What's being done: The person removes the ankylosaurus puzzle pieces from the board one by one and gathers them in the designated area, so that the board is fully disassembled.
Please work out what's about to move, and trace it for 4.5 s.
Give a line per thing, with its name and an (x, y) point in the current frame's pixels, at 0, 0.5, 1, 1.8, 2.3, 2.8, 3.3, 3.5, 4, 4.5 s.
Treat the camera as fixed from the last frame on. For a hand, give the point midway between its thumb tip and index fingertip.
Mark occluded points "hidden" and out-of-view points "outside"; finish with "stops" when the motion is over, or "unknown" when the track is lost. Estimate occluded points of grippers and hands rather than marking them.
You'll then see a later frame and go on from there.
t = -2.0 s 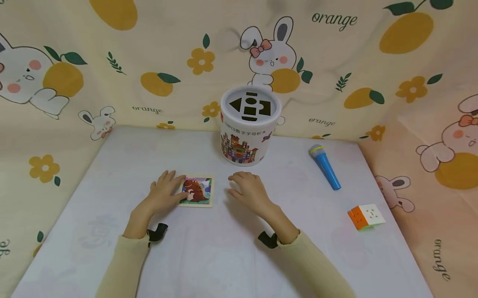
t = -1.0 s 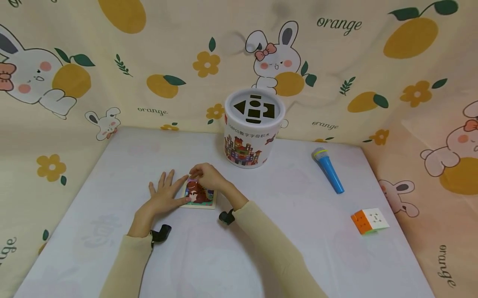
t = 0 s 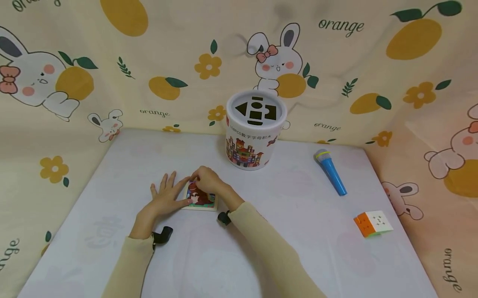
pink and red puzzle piece: (193, 185) (193, 185) (193, 184) (204, 181) (226, 186) (228, 189) stops
right hand: (198, 181) (198, 182) (198, 182) (207, 177) (230, 181) (233, 183) (235, 184) (235, 184) (231, 184) (205, 186)

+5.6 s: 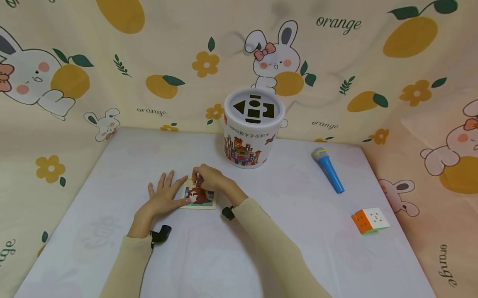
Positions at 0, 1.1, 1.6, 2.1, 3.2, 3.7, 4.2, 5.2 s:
pink and purple puzzle piece: (199, 183) (232, 179) (243, 186) stops
right hand: (203, 185) (236, 179) (246, 185) (248, 185) (250, 186) (250, 186) (228, 183) (213, 185)

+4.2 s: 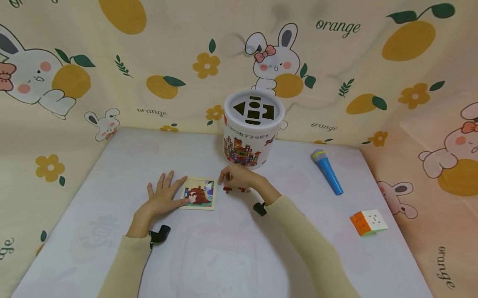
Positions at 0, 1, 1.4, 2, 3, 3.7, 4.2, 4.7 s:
lilac, white and green puzzle piece: (210, 185) (210, 185) (210, 185) (208, 184) (208, 180) (252, 184) (260, 190) (261, 191)
right hand: (228, 183) (212, 186) (212, 185) (210, 186) (211, 182) (255, 182) (264, 188) (266, 188)

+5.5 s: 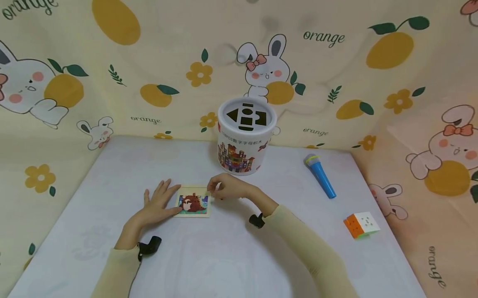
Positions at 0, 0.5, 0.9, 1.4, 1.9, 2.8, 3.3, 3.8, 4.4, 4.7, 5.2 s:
blue and brown puzzle piece: (184, 200) (184, 200) (184, 200) (184, 200) (183, 199) (183, 198) (188, 198) (202, 199) (222, 210) stops
right hand: (216, 194) (195, 195) (189, 194) (189, 193) (188, 196) (190, 197) (193, 196) (207, 197) (227, 208) stops

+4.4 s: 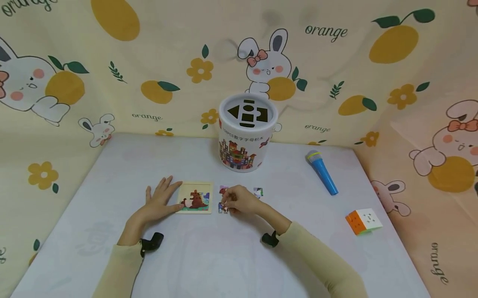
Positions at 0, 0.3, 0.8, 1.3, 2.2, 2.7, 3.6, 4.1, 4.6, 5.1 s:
red-brown puzzle piece: (196, 197) (196, 197) (196, 197) (196, 197) (194, 196) (194, 195) (197, 189) (197, 196) (211, 196) (238, 209)
right hand: (228, 205) (229, 206) (229, 205) (205, 195) (194, 195) (195, 197) (197, 194) (198, 192) (215, 192) (241, 201)

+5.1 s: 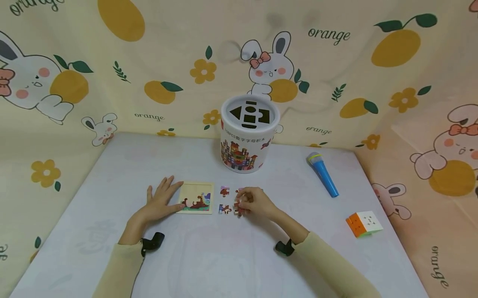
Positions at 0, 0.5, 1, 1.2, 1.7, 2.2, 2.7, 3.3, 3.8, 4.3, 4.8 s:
blue and green puzzle piece: (207, 197) (207, 197) (207, 197) (207, 197) (207, 197) (207, 197) (205, 197) (208, 190) (241, 193) (259, 207) (261, 213)
right hand: (242, 202) (246, 205) (247, 206) (247, 205) (245, 205) (211, 197) (208, 198) (213, 189) (247, 192) (264, 204) (265, 209)

